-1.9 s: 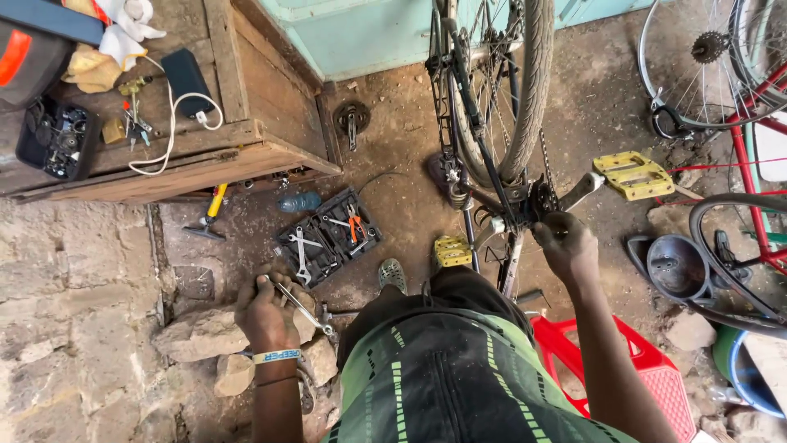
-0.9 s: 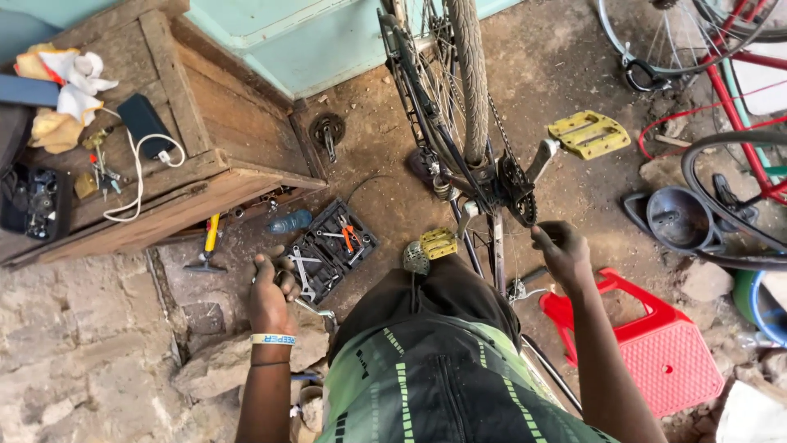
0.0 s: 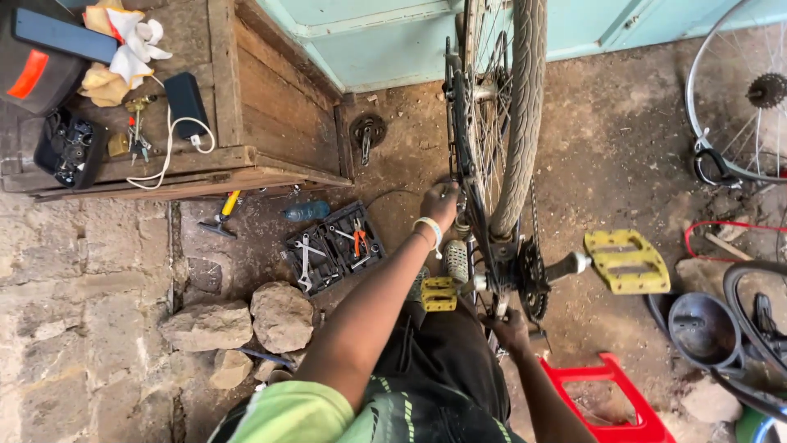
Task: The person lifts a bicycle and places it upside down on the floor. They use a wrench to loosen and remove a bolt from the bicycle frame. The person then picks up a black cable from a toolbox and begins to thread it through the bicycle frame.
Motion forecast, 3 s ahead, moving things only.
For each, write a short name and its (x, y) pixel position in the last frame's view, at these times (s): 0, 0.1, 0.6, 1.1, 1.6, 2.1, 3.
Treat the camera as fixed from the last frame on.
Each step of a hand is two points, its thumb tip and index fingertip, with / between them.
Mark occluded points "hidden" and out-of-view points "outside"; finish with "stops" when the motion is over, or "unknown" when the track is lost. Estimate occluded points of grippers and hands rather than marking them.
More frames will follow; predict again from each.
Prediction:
dark blue bicycle with yellow pedals: (498, 258) (500, 258) (504, 257) (503, 255) (501, 260) (490, 271) (485, 281)
left hand: (456, 186)/(460, 194) (458, 177)/(468, 188) (463, 180)/(469, 202) (465, 180)/(483, 208) (460, 220)/(460, 219) (275, 343)/(275, 334) (245, 433)/(251, 432)
right hand: (473, 318)/(486, 313) (479, 317)/(483, 322) (481, 313)/(482, 308) (484, 322)/(488, 296) (489, 320)/(502, 307) (460, 424)/(469, 400) (451, 434)/(471, 419)

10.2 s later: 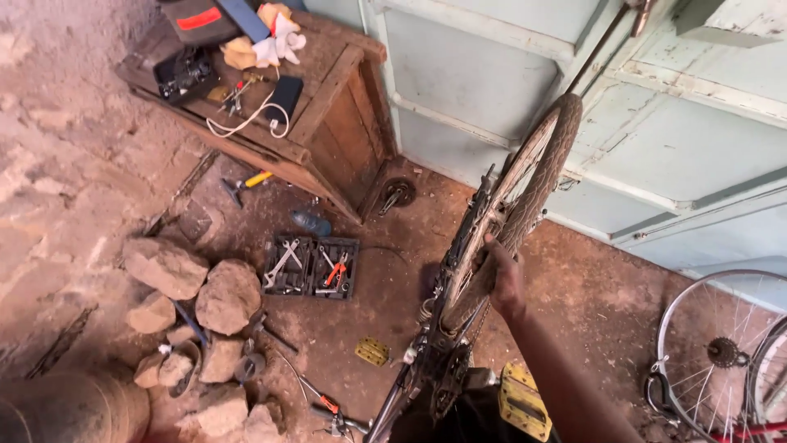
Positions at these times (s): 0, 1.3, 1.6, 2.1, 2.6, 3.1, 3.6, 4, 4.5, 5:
dark blue bicycle with yellow pedals: (437, 345) (512, 381) (526, 329) (522, 294) (515, 274) (513, 258) (500, 251) stops
silver ring wrench: hidden hidden hidden (349, 315) (374, 268) (380, 299) (495, 432) outside outside outside
right hand: (486, 238)/(477, 258) outside outside outside outside (565, 321)/(591, 298) outside outside outside outside

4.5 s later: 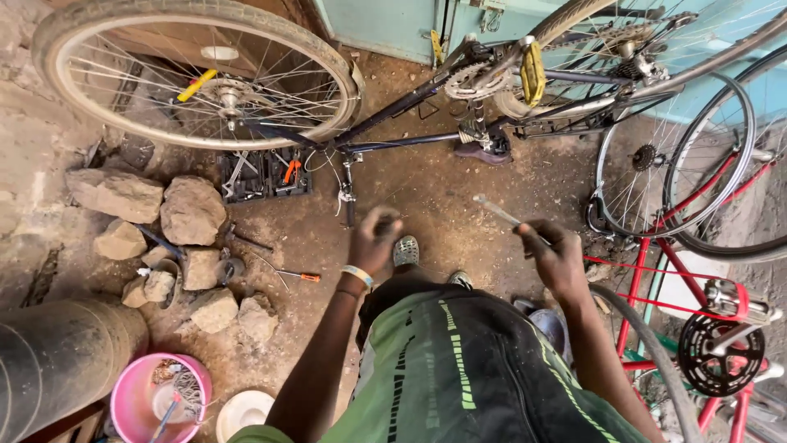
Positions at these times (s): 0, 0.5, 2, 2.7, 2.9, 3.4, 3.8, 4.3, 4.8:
silver ring wrench: (507, 218) (572, 246) (460, 218) (545, 246) (571, 245) (498, 222) (428, 195) (397, 174) (386, 146)
thin bicycle cable: (320, 162) (320, 162) (320, 162) (320, 162) (320, 162) (320, 162) (320, 162) (320, 162) (360, 138)
left hand: (400, 223)/(397, 215) (328, 369)/(324, 366) (281, 331)/(277, 324) (298, 317)/(298, 310) (317, 288)/(313, 282) (352, 276)/(347, 269) (334, 226)/(333, 223) (362, 159)/(360, 154) (362, 135)/(361, 132)
right hand: (521, 227)/(518, 233) (585, 265)/(578, 267) (442, 251)/(445, 234) (538, 262)/(521, 262) (564, 263)/(548, 258) (510, 242)/(501, 241) (440, 201)/(438, 211) (404, 182)/(407, 179) (384, 147)/(386, 148)

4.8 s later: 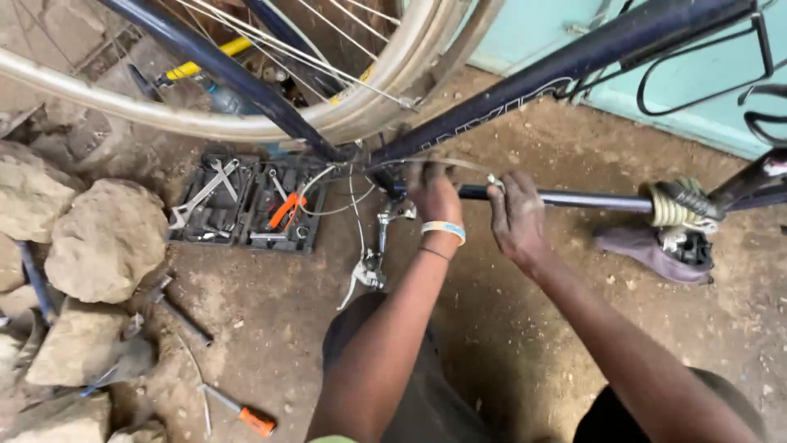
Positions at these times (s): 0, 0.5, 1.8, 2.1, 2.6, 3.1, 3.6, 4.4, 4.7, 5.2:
silver ring wrench: (497, 185) (484, 168) outside outside outside outside outside outside outside outside
thin bicycle cable: (430, 161) (420, 159) (621, 116) (611, 128) (608, 132) (597, 145) (600, 143) (591, 179) (577, 173) (501, 148)
left hand: (439, 149)/(437, 147) (433, 151)/(439, 149) (501, 143)/(502, 135) (546, 149)/(550, 142) (557, 152)/(567, 144) (557, 164)/(562, 155) (555, 174)/(565, 167) (564, 176)/(577, 173) (546, 166)/(555, 163) (529, 165)/(541, 166)
right hand: (494, 184)/(493, 190) (477, 179)/(480, 195) outside outside outside outside outside outside outside outside

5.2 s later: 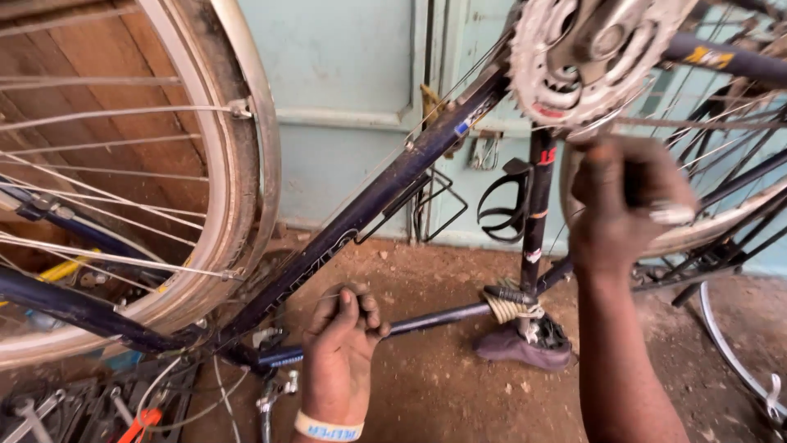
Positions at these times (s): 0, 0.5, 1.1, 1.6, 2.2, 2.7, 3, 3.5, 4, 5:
silver ring wrench: (670, 214) outside hidden outside outside outside outside outside outside outside
left hand: (353, 299)/(361, 297) (409, 183)/(408, 218) unknown
right hand: (604, 156)/(591, 158) outside unknown

